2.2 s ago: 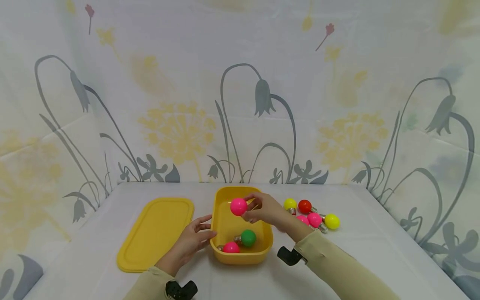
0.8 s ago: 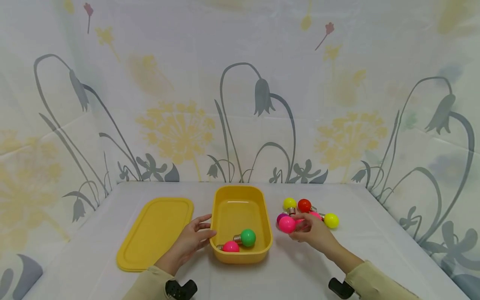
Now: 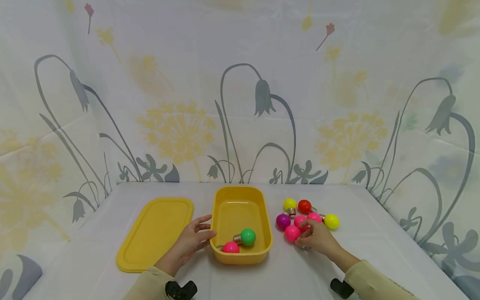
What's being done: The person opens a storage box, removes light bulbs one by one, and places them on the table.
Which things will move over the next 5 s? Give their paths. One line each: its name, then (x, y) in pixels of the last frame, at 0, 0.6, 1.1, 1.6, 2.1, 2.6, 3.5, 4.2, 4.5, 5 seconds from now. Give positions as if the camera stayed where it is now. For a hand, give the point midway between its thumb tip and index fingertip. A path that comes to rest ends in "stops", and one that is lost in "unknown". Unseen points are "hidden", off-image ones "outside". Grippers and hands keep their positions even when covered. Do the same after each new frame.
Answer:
green light bulb: (247, 238) (247, 238) (247, 238) (247, 238) (247, 238) (247, 238) (244, 238) (248, 228) (255, 222) (270, 221)
right hand: (298, 235) (302, 229) (298, 218) (286, 210) (271, 207) (254, 218) (248, 238) (251, 228) (258, 221) (274, 220)

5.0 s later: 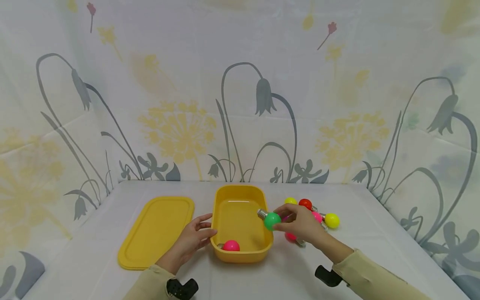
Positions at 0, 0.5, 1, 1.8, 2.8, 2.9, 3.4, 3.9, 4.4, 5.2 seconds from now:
green light bulb: (271, 220) (288, 224) (303, 232) (317, 239) (315, 239) (315, 239) (315, 239) (315, 239) (315, 239) hidden
right hand: (274, 219) (291, 223) (307, 230) (319, 237) (318, 231) (318, 228) (309, 219) (295, 211) (276, 199) (240, 191)

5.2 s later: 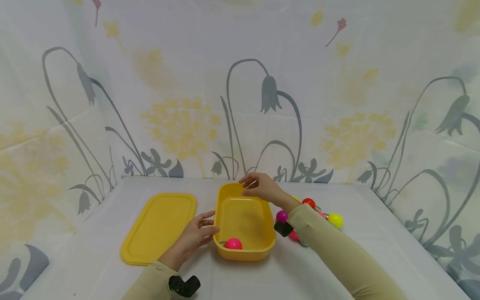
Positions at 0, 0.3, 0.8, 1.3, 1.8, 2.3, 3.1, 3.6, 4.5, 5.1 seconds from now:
pink light bulb: (233, 244) (233, 244) (233, 244) (232, 244) (235, 231) (242, 223) (263, 222) (283, 226) (316, 232) (334, 237)
right hand: (243, 189) (230, 199) (231, 231) (235, 243) (237, 229) (244, 222) (267, 222) (287, 226) (319, 230) (336, 237)

